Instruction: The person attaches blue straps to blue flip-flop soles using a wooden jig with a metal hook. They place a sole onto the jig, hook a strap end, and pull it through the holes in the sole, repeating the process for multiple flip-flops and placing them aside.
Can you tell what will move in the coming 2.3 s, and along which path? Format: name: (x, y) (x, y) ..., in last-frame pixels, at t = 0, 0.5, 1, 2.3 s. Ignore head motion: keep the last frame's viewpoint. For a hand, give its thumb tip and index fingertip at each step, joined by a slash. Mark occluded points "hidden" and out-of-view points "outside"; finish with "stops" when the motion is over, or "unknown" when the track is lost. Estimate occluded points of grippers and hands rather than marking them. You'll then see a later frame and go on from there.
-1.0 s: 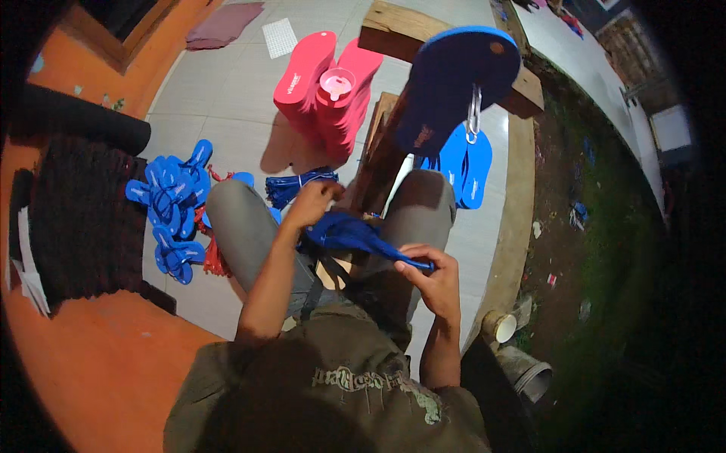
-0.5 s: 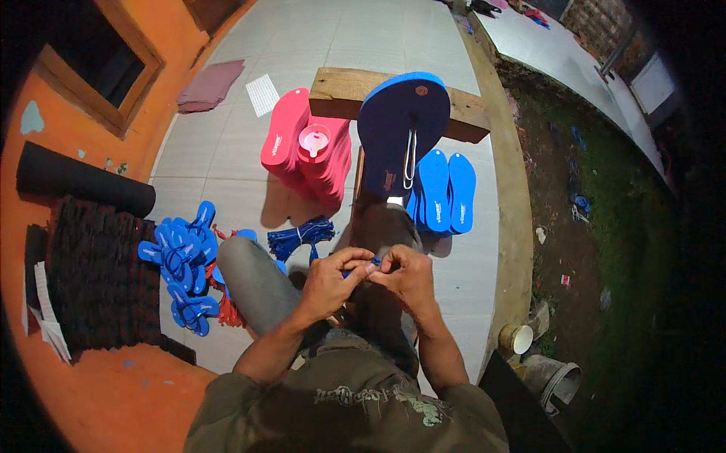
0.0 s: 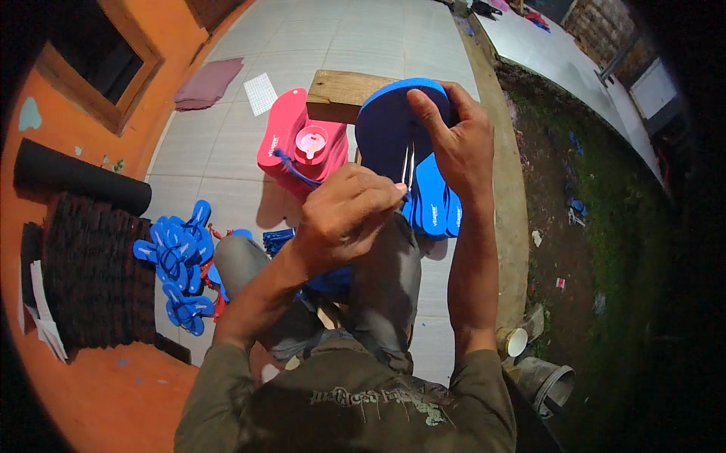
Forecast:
blue flip-flop sole: (397, 134) (395, 129) (398, 126) (368, 249)
blue flip-flop strap: (299, 174) (312, 189) (296, 173) (386, 230)
left hand: (392, 199)/(401, 188) (390, 199)/(392, 193) (389, 185)/(394, 176) (338, 296)/(332, 253)
right hand: (414, 93)/(423, 91) (412, 100)/(419, 100) (414, 96)/(421, 97) (384, 268)/(389, 247)

